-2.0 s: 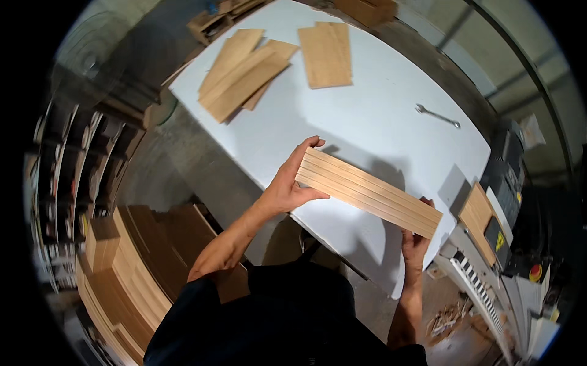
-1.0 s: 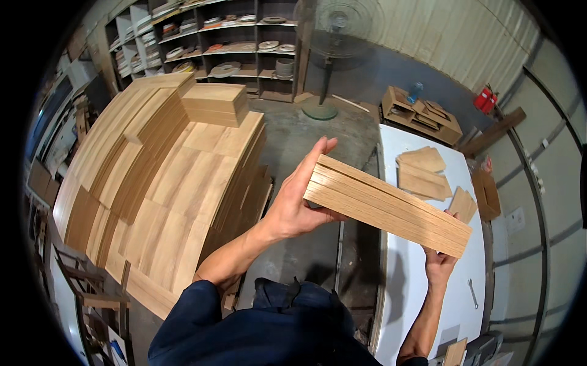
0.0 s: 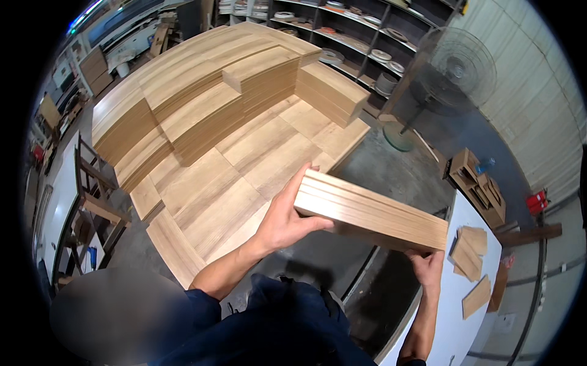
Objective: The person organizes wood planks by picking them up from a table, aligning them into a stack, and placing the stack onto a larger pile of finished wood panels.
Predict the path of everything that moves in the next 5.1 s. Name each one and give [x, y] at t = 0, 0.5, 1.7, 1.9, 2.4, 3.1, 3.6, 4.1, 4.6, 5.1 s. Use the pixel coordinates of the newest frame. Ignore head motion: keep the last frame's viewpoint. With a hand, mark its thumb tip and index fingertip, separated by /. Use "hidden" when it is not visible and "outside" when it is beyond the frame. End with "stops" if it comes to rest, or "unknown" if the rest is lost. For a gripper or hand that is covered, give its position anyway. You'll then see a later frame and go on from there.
stack of wood planks: [371, 212] [275, 175] [243, 164] [205, 133] [194, 115] [197, 107] [211, 104] [199, 105] stops
left hand: [329, 225]/[310, 164] [248, 200]/[216, 175] [218, 198]/[203, 188] [174, 161]/[171, 166] [160, 136]/[163, 143] [161, 120]/[170, 124] [164, 130]/[170, 132] [160, 133]/[167, 132] [161, 139]/[171, 137] [177, 196]/[181, 192]
right hand: [408, 251]/[416, 238] [316, 183]/[317, 162] [287, 153]/[284, 146] [246, 115]/[247, 116] [246, 89]/[254, 93] [256, 75]/[268, 82] [220, 91]/[233, 90] [185, 116]/[196, 111] [203, 121]/[211, 113] [213, 139]/[216, 126]

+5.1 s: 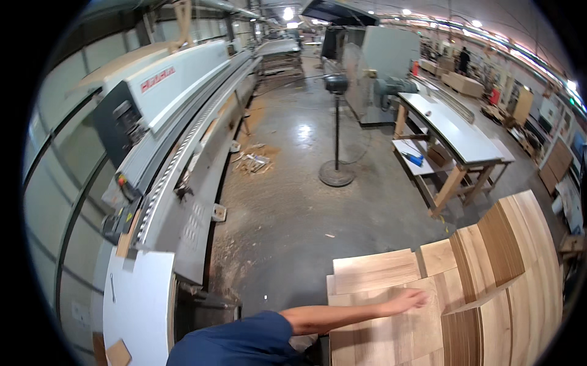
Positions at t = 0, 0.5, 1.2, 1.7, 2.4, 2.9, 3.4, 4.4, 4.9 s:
left hand: [426, 294]/[428, 297] [252, 340]/[257, 340] outside outside outside outside outside unknown
right hand: [453, 348]/[463, 353] [368, 333]/[378, 322] outside outside outside outside outside outside [127, 363]/[131, 361]

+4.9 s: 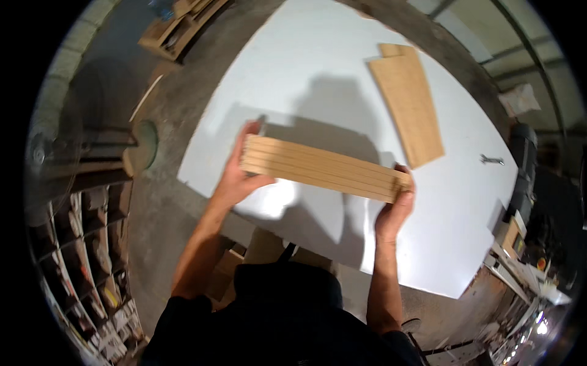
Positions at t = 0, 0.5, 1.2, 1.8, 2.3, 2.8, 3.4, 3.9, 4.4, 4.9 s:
bundle of wood planks: [326, 168] [330, 167] [303, 134] [305, 124] stops
pair of wood planks: [407, 105] [407, 105] [407, 96] [411, 98] [447, 162] [440, 240] [454, 313] [444, 340] [455, 357] outside
left hand: [276, 180]/[253, 122] [318, 189]/[330, 141] [290, 153]/[301, 116] [308, 153]/[316, 101] [341, 164]/[346, 104] [444, 200]/[441, 192] [449, 306]/[473, 284] [411, 344]/[445, 322] [402, 333]/[431, 317] [402, 324]/[431, 323]
right hand: [415, 193]/[407, 169] [391, 145]/[418, 121] [399, 146]/[429, 118] [408, 144]/[436, 112] [440, 207]/[421, 183] [399, 291]/[391, 255] [435, 301]/[435, 265] [433, 311]/[437, 288] [446, 335]/[454, 323] [447, 347]/[454, 332]

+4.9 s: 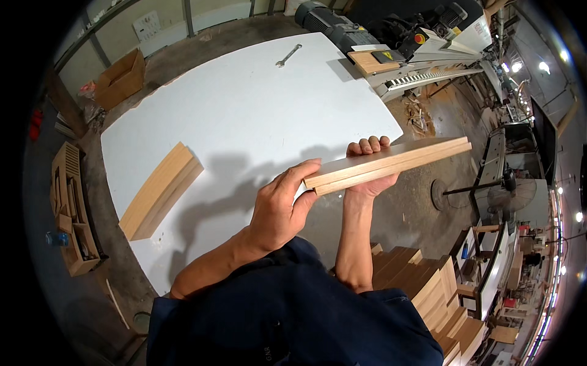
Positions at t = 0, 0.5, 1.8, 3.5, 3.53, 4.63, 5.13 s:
pair of wood planks: [390, 165] [389, 168] [388, 177] [334, 155] [334, 154] [331, 160] [310, 163]
left hand: [315, 194]/[316, 166] [308, 193]/[313, 161] [327, 230]/[318, 170] [264, 181]/[264, 154] [264, 180]/[264, 154] [260, 178]/[264, 150] [235, 174]/[236, 144]
right hand: [408, 157]/[387, 144] [400, 156]/[387, 140] [412, 146]/[410, 141] [394, 171]/[397, 156] [395, 171]/[398, 156] [398, 171]/[394, 170] [381, 176]/[383, 168]

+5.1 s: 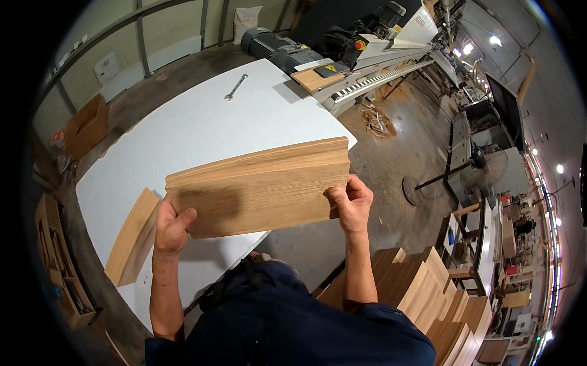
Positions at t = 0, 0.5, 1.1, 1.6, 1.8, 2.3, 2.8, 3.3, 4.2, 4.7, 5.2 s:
pair of wood planks: [260, 189] [259, 192] [262, 193] [263, 190] [263, 188] [245, 208] [243, 211] [243, 219] [246, 199] [244, 195] [243, 192]
left hand: [194, 211]/[192, 183] [192, 213]/[193, 188] [192, 216]/[192, 191] [197, 216]/[193, 198] [204, 217]/[199, 200] [207, 226]/[199, 211] [184, 224]/[190, 222] [186, 224]/[195, 224] [156, 216]/[171, 204] [147, 226]/[155, 202] [149, 230]/[151, 201]
right hand: [330, 188]/[332, 179] [330, 189]/[331, 185] [330, 195]/[334, 184] [337, 183]/[336, 177] [327, 180]/[326, 179] [285, 203]/[288, 198] [288, 204]/[290, 197] [286, 215]/[289, 198] [297, 205]/[310, 169] [303, 205]/[315, 162] [306, 202]/[316, 162]

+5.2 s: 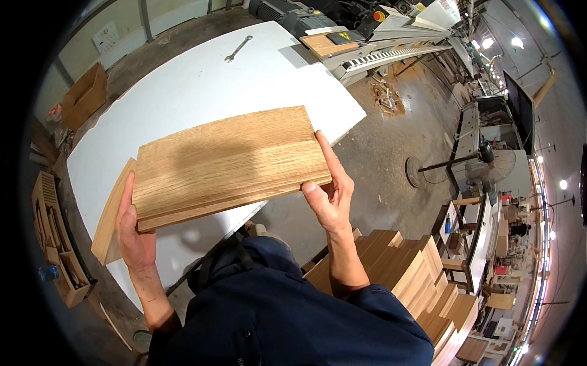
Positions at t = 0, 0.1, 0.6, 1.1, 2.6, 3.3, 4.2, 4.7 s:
pair of wood planks: [232, 166] [231, 166] [229, 163] [239, 163] [278, 135] [289, 148] [283, 154] [289, 151]
left hand: [127, 208]/[134, 174] [129, 209]/[134, 175] [147, 214]/[141, 171] [155, 214]/[154, 174] [191, 167]/[178, 133] [200, 165]/[177, 131] [192, 166]/[182, 145] [195, 162]/[183, 145]
right hand: [305, 182]/[321, 135] [305, 183]/[320, 135] [316, 173]/[328, 141] [326, 180]/[342, 146] [348, 160]/[357, 140] [357, 165]/[368, 145] [362, 155]/[369, 135] [370, 151]/[380, 129]

